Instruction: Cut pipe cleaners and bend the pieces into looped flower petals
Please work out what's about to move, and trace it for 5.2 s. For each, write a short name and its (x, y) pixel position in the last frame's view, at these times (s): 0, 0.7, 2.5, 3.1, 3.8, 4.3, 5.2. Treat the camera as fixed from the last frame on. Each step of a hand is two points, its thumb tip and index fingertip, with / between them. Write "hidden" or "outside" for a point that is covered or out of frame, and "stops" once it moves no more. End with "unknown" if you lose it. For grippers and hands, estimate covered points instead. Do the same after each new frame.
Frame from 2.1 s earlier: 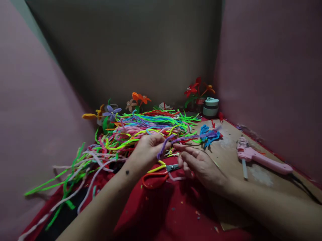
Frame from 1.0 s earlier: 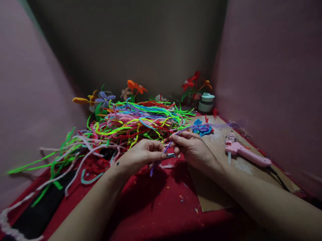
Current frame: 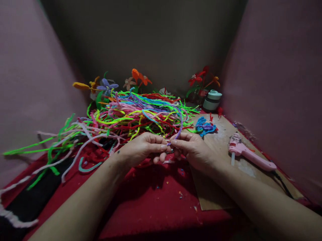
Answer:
purple pipe cleaner: (179, 133) (178, 135) (187, 122) (190, 122) stops
scissors with red and yellow handles: (169, 153) (169, 153) hidden (163, 139) (164, 140) (166, 141) (167, 141)
right hand: (171, 142)/(171, 145) (169, 143)/(172, 147) (186, 123)/(185, 126) (187, 123)/(186, 127) (186, 125)/(187, 128) stops

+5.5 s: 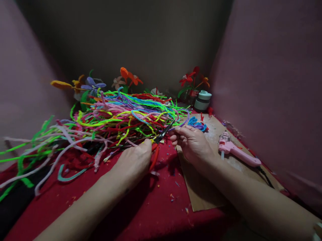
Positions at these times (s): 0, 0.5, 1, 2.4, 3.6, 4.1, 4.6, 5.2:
purple pipe cleaner: (183, 125) (185, 121) (175, 130) (156, 138) (156, 143) (154, 143) (150, 139) (147, 139)
scissors with red and yellow handles: (158, 139) (149, 153) stops
left hand: (147, 155)/(148, 153) (141, 153)/(141, 150) (157, 140)/(161, 147) (147, 131)/(148, 137) (158, 142)/(155, 144) (161, 144)/(159, 145) (154, 138)/(151, 141) (151, 135)/(150, 144)
right hand: (176, 128)/(177, 131) (176, 125)/(176, 128) (167, 137)/(167, 139) (166, 137)/(165, 137) (161, 144)/(160, 145) (161, 144)/(162, 148) (168, 135)/(168, 136) (176, 125)/(175, 127)

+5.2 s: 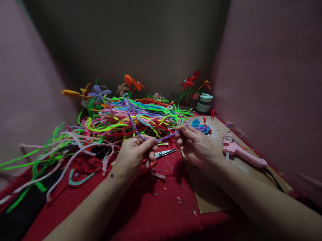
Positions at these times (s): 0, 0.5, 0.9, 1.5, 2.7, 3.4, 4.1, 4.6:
purple pipe cleaner: (153, 142) (146, 139) (148, 139) (145, 137) (159, 131) (154, 124) (155, 133) (154, 132)
scissors with red and yellow handles: (155, 156) (155, 156) (155, 156) (155, 156) (156, 155) (154, 141) (156, 143) (157, 143)
left hand: (157, 138)/(156, 147) (151, 136)/(149, 141) (152, 135)/(152, 144) (153, 136)/(152, 139) (142, 159)/(143, 163) (142, 150)/(142, 153) (143, 151)/(144, 153) (143, 153)/(145, 154)
right hand: (181, 128)/(179, 130) (175, 131)/(181, 138) (181, 125)/(180, 126) (182, 125)/(180, 125) (177, 129)/(176, 131) (183, 125)/(182, 124) (181, 128)/(181, 128) (181, 129)/(182, 127)

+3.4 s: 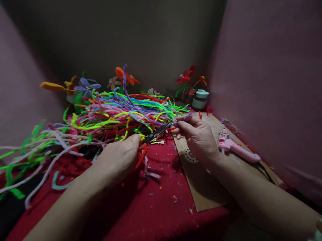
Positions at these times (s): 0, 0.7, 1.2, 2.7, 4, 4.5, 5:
purple pipe cleaner: (148, 121) (150, 130) (149, 129) (125, 136) (126, 134) (126, 136) (145, 120)
scissors with red and yellow handles: (148, 139) (151, 141) (152, 141) (153, 142) (153, 143) (154, 144) (152, 155)
left hand: (135, 149)/(136, 151) (137, 150)/(138, 152) (137, 152)/(139, 153) (140, 153)/(141, 155) (140, 153)/(141, 155) (140, 154)/(143, 155) (140, 164)/(141, 164)
right hand: (179, 122)/(178, 120) (177, 125)/(177, 124) (177, 125)/(178, 124) (177, 125)/(180, 124) (178, 126)/(181, 124) (176, 128)/(180, 126) (180, 121)/(183, 120)

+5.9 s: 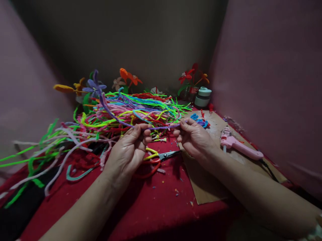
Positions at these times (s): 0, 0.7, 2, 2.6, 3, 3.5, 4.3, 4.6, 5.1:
purple pipe cleaner: (134, 127) (156, 135) (149, 132) (147, 132) (144, 132) (149, 132) (142, 135) (154, 130) (154, 130)
left hand: (141, 128)/(144, 127) (157, 134)/(158, 132) (160, 136)/(162, 143) (159, 135)/(162, 137) (149, 130)/(151, 135) (159, 138)/(160, 136) (131, 124)/(129, 122) (159, 140)/(160, 137) (160, 137)/(161, 144)
right hand: (179, 122)/(183, 124) (167, 133)/(164, 136) (159, 147)/(160, 153) (158, 148)/(163, 153) (158, 149)/(164, 154) (159, 146)/(162, 152) (160, 150)/(165, 156) (162, 144)/(167, 151) (163, 143)/(165, 150)

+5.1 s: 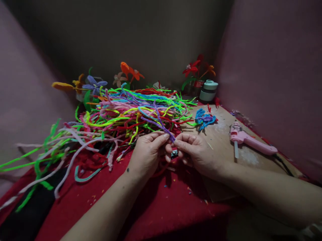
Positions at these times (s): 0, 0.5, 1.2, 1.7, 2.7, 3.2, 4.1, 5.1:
purple pipe cleaner: (163, 127) (162, 127) (162, 130) (162, 129) (178, 107) (172, 115) (170, 117) (169, 118)
scissors with red and yellow handles: (172, 155) (172, 155) (172, 155) (172, 155) (155, 135) stops
left hand: (171, 135)/(171, 141) (169, 136)/(169, 138) (173, 143)/(172, 142) (168, 137)/(168, 129) (145, 139)/(150, 134) (143, 138)/(151, 129) (141, 141)/(151, 132) (144, 143)/(154, 136)
right hand: (174, 140)/(175, 148) (172, 142)/(176, 149) (174, 143)/(175, 147) (173, 143)/(175, 145) (188, 123)/(191, 125) (184, 128)/(188, 130) (183, 130)/(188, 132) (181, 131)/(185, 133)

